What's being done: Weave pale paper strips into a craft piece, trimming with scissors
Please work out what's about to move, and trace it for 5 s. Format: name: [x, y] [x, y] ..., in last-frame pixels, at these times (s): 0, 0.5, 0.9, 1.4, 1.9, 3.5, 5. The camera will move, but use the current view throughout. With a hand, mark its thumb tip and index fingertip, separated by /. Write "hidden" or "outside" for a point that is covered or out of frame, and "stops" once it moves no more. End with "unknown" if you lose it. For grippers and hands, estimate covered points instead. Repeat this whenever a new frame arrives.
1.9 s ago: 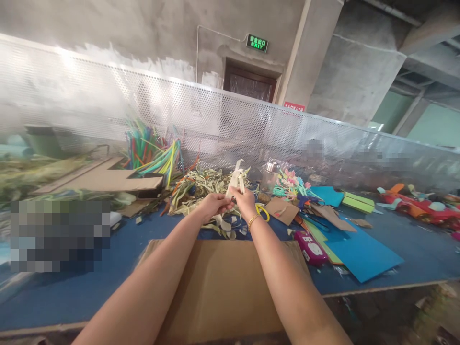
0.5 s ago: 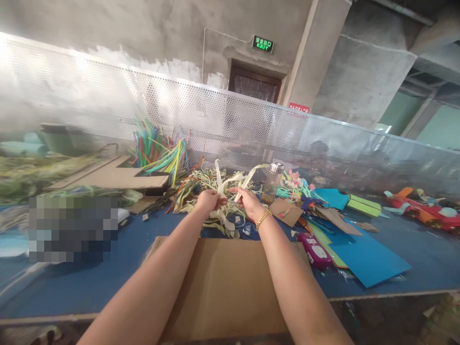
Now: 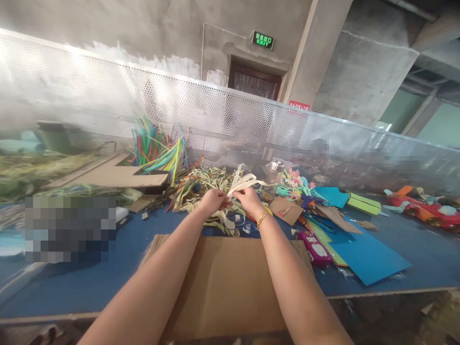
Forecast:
pale woven strip piece: [240, 183] [240, 184] [241, 182] [244, 190] [241, 181] [226, 192] [258, 180]
left hand: [230, 200]/[230, 201] [231, 200]/[231, 201] [236, 194]/[233, 199] [236, 202]/[233, 203] [238, 201]/[235, 201] [201, 179]/[200, 182] [207, 183]/[201, 179]
right hand: [233, 193]/[230, 193] [232, 199]/[233, 199] [232, 197]/[234, 199] [250, 183]/[251, 187] [231, 186]/[229, 193] [222, 202]/[229, 205] [250, 188]/[254, 187]

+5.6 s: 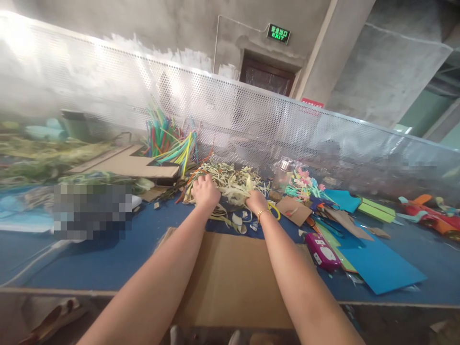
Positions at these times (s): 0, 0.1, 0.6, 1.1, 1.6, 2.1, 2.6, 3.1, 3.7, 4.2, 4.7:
pale woven strip piece: [242, 191] [243, 185] [254, 178] [246, 180] [241, 177] [233, 190] [245, 185] [244, 192] [267, 175] [249, 180] [267, 184]
left hand: [217, 188]/[216, 178] [218, 187]/[216, 172] [247, 193]/[245, 189] [238, 188]/[233, 181] [241, 185]/[237, 184] [211, 168]/[212, 171] [201, 169]/[206, 167] unknown
right hand: [247, 198]/[246, 199] [248, 190]/[248, 192] [249, 176]/[249, 181] [241, 187]/[248, 189] [234, 192]/[239, 193] [238, 198]/[242, 198] [248, 188]/[256, 191] [248, 195]/[249, 196] [263, 172]/[264, 178] [245, 182]/[249, 190] [269, 173]/[261, 178]

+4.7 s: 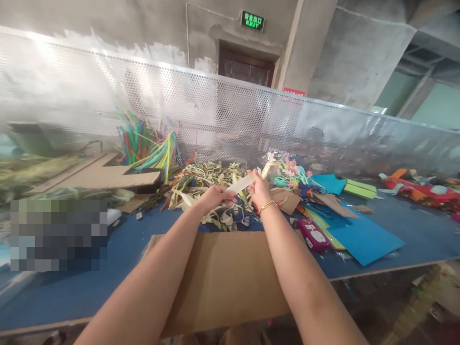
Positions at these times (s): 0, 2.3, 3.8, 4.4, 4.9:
pale woven strip piece: [253, 178] [223, 156] [237, 170] [235, 176] [223, 181]
left hand: [238, 195]/[232, 197] [173, 179]/[181, 184] [230, 188]/[227, 192] [226, 185]/[226, 187] [206, 171]/[204, 175]
right hand: [254, 167]/[247, 173] [213, 174]/[213, 175] [232, 177]/[233, 184] [230, 180]/[231, 186] [218, 190]/[223, 192]

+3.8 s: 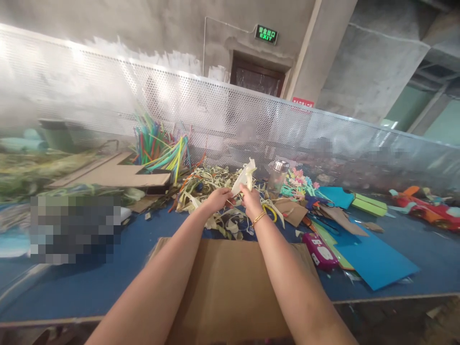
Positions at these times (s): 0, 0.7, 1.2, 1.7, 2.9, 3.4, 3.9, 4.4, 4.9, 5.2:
pale woven strip piece: [246, 177] [243, 183] [231, 187] [237, 185] [246, 194] [244, 193] [244, 193] [244, 193] [246, 184] [248, 177]
orange and yellow scissors: [269, 210] [269, 210] [269, 210] [269, 210] [269, 210] [269, 210] [269, 210] [256, 212] [240, 192] [234, 202]
pale paper strip: hidden hidden hidden hidden [214, 186] [197, 184] [190, 184] [196, 185] [192, 183] [186, 183]
left hand: [238, 195]/[235, 198] [235, 192]/[234, 194] [217, 177]/[214, 180] [201, 173]/[197, 182] [239, 191]/[236, 190] [217, 177]/[212, 181] [213, 175]/[210, 181] [216, 177]/[214, 180] [214, 173]/[211, 178] [210, 174]/[206, 174]
right hand: [240, 184]/[241, 190] [238, 187]/[239, 192] [226, 196]/[230, 198] [235, 191]/[235, 192] [223, 202]/[221, 197] [264, 201]/[265, 195] [253, 194]/[251, 177] [261, 216]/[263, 209] [243, 193]/[244, 190] [231, 201]/[234, 197]

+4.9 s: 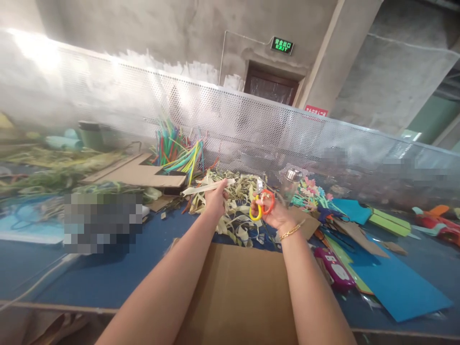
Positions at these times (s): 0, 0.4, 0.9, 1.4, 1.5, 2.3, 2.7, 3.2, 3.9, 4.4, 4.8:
pale woven strip piece: [258, 191] [261, 184] [267, 180] hidden hidden hidden hidden hidden hidden hidden hidden
orange and yellow scissors: [261, 202] [254, 211] [252, 198] [247, 210] [246, 210] [244, 208] [244, 209] [258, 202] [272, 216] [284, 227] [284, 227]
pale paper strip: [207, 187] [201, 187] [200, 186] [200, 183] [197, 185] [204, 184] [206, 185] [209, 185] [238, 191] [258, 197] [257, 204]
left hand: [229, 179]/[224, 183] [224, 179]/[220, 179] [221, 182]/[218, 177] [213, 173]/[214, 175] [211, 172]/[209, 174] [227, 179]/[220, 176] [228, 179]/[222, 177] [228, 181]/[225, 181] [250, 195]/[246, 207] [256, 202]/[252, 212] [255, 207]/[248, 214]
right hand: [256, 201]/[256, 198] [243, 207]/[246, 204] [255, 187]/[243, 197] [234, 204]/[236, 206] [232, 205]/[235, 207] [230, 205]/[235, 206] [231, 204]/[236, 205] [247, 200]/[253, 201] [255, 195]/[256, 191] [267, 187]/[265, 191] [287, 187]/[283, 191]

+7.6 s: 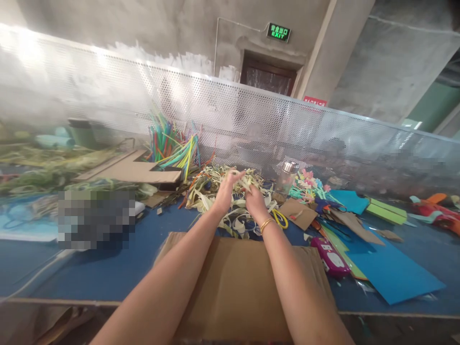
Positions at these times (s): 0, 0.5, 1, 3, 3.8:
pale woven strip piece: [246, 183] [222, 196] [246, 180] [247, 189] [243, 184]
left hand: [227, 174]/[241, 174] [183, 176]/[196, 173] [241, 186]/[240, 191] [240, 179]/[243, 186] [244, 189]/[241, 189]
right hand: [244, 191]/[240, 190] [225, 206]/[227, 210] unknown

